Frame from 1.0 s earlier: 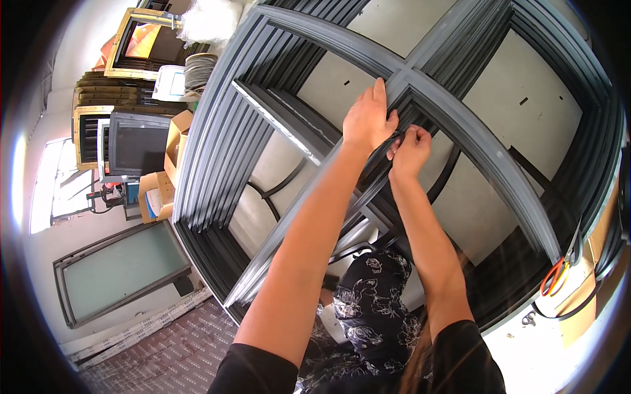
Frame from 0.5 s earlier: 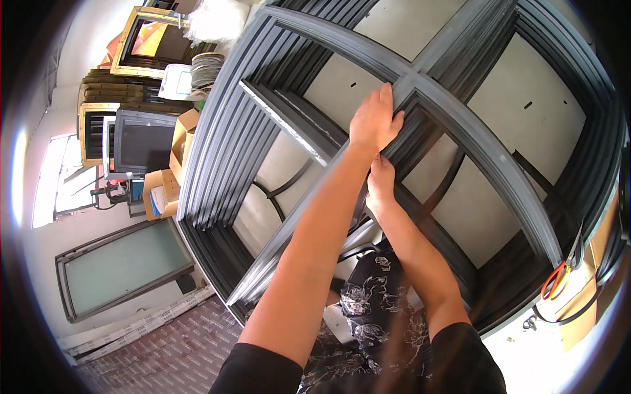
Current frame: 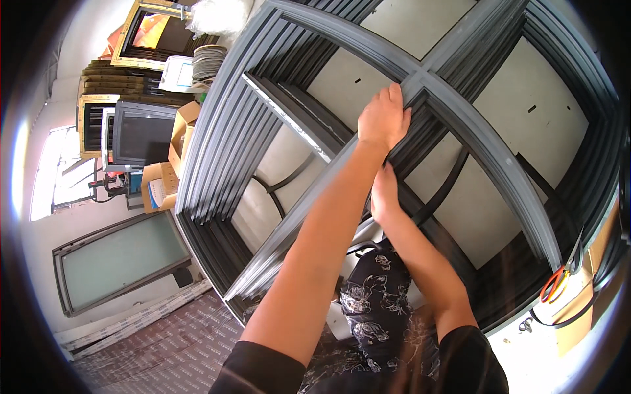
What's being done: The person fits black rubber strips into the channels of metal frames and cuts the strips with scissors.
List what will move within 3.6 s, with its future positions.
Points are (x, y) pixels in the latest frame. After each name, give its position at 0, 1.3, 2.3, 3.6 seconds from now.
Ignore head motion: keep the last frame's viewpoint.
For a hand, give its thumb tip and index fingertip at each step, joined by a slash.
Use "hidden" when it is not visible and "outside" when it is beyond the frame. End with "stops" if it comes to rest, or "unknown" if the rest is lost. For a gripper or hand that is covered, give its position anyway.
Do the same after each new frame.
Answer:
long black rubber strip: (387, 160) (314, 233) (315, 231) (309, 228)
left hand: (407, 112)/(392, 89) (307, 258)/(302, 254) (315, 253)/(310, 252) (311, 237)/(309, 239)
right hand: (371, 160)/(368, 159) (406, 140)/(382, 110) (392, 137)/(371, 119) (327, 204)/(315, 190)

